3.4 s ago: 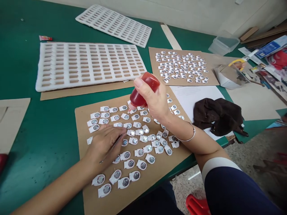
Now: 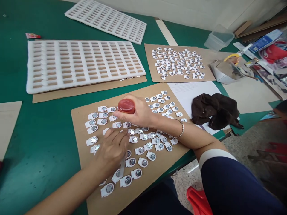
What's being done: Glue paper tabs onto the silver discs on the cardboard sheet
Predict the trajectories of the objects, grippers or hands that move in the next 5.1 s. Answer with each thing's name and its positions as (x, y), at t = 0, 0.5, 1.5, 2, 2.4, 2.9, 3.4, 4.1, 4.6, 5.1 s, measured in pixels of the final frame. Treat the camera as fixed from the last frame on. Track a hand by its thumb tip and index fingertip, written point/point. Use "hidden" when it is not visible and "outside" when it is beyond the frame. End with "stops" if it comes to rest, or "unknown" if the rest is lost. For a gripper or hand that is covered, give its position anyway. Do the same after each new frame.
red glue squeeze bottle: (126, 106) (126, 107) (142, 113) (148, 116) (147, 116) (146, 118) (146, 120) (149, 118) (147, 117) (146, 117)
metal tweezers: (123, 161) (121, 158) (108, 128) stops
left hand: (126, 139)/(133, 139) (125, 138)/(132, 139) (126, 127)/(124, 129) (125, 128)/(124, 128) stops
right hand: (111, 115)/(120, 108) (113, 116)/(120, 107) (128, 121)/(134, 106) (136, 121)/(141, 115) (135, 121)/(140, 115) (133, 122)/(139, 117) (134, 125)/(139, 119) (137, 122)/(142, 116) (136, 121)/(140, 117) (135, 121)/(139, 116)

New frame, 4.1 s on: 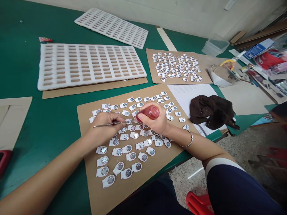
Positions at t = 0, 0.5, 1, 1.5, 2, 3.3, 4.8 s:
red glue squeeze bottle: (149, 113) (147, 113) (147, 113) (146, 114) (144, 114) (148, 76) (130, 99)
metal tweezers: (111, 124) (111, 124) (111, 124) (111, 124) (111, 124) (106, 124) (119, 138)
left hand: (126, 123)/(125, 125) (126, 124)/(126, 125) (126, 124)/(125, 125) (126, 124)/(126, 125) (126, 124)/(126, 125) (122, 118)/(123, 117) (124, 123)/(128, 124)
right hand: (138, 117)/(143, 112) (137, 116)/(141, 112) (137, 116)/(140, 112) (136, 117)/(139, 113) (134, 118)/(138, 113) (139, 71)/(140, 80) (118, 104)/(125, 100)

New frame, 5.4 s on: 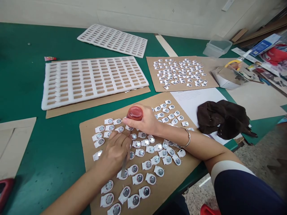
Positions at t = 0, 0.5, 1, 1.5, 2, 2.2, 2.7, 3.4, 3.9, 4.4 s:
metal tweezers: (125, 160) (125, 160) (125, 160) (125, 159) (125, 160) (125, 160) (125, 160) (122, 160) (115, 147) (112, 125)
left hand: (128, 141)/(132, 143) (129, 142)/(133, 144) (129, 141)/(133, 143) (129, 142)/(134, 144) (129, 142)/(135, 143) (128, 141)/(135, 143) (129, 142)/(135, 142) (127, 141)/(133, 142) (128, 136)/(130, 137) (130, 130)/(126, 129)
right hand: (123, 121)/(129, 117) (123, 120)/(129, 117) (123, 119)/(129, 117) (122, 119)/(129, 116) (123, 118)/(129, 114) (123, 118)/(130, 115) (123, 118)/(131, 115) (125, 118)/(133, 115) (124, 119)/(131, 115) (122, 113)/(131, 114)

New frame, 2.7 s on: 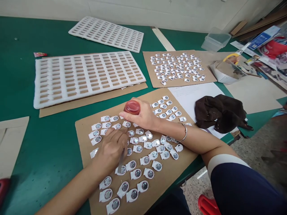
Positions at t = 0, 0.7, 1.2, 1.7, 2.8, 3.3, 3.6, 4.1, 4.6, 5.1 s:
red glue squeeze bottle: (132, 108) (132, 108) (131, 110) (128, 106) (145, 120) (144, 122) stops
metal tweezers: (122, 156) (119, 157) (112, 144) (108, 123) (106, 124) stops
left hand: (125, 138)/(132, 138) (124, 138)/(129, 138) (125, 133)/(126, 134) (126, 127)/(123, 127) stops
right hand: (119, 114)/(127, 111) (120, 114)/(129, 111) (119, 116)/(127, 112) (117, 110)/(127, 110) (134, 123)/(138, 117) (133, 125)/(138, 120) (133, 126)/(137, 121) (132, 127)/(137, 121) stops

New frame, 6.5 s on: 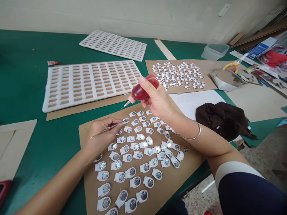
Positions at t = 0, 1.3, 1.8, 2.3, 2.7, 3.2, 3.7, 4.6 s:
red glue squeeze bottle: (144, 89) (207, 106) (203, 116) (202, 133) (181, 93) (133, 84) (130, 82) (135, 82)
metal tweezers: (106, 130) hidden hidden hidden (50, 112) (90, 122) (93, 124) (98, 133)
large cardboard sheet with tabbed silver discs: (135, 146) (135, 146) (134, 151) (133, 156) (132, 160) stops
right hand: (140, 75)/(137, 83) (216, 95)/(208, 99) (210, 108)/(203, 108) (205, 123)/(204, 125) (190, 73)/(179, 85) (130, 66)/(128, 82) (121, 70)/(127, 80) (127, 68)/(131, 82)

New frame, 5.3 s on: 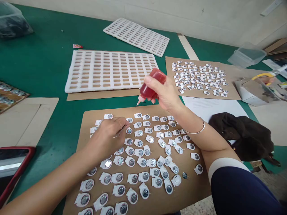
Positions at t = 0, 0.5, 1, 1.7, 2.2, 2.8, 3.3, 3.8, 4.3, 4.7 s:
red glue squeeze bottle: (152, 85) (136, 105) (134, 107) (134, 106) (134, 106) (135, 105) (135, 104) (134, 107) (144, 108) (148, 112)
metal tweezers: (120, 131) (134, 142) (137, 151) (137, 152) (136, 151) (135, 151) (123, 142) (114, 125) (113, 117) (112, 118)
left hand: (126, 126)/(129, 128) (124, 137)/(131, 137) (126, 138)/(131, 136) (125, 137)/(132, 134) (126, 137)/(132, 134) (125, 137)/(132, 134) (125, 131)/(129, 132) (126, 120)/(126, 126) (126, 120)/(123, 124) (126, 121)/(122, 123)
right hand: (144, 74)/(147, 83) (123, 111)/(130, 108) (121, 114)/(129, 111) (121, 114)/(129, 110) (122, 113)/(129, 111) (122, 112)/(130, 109) (123, 112)/(130, 107) (122, 116)/(129, 109) (133, 116)/(137, 102) (138, 115)/(145, 109)

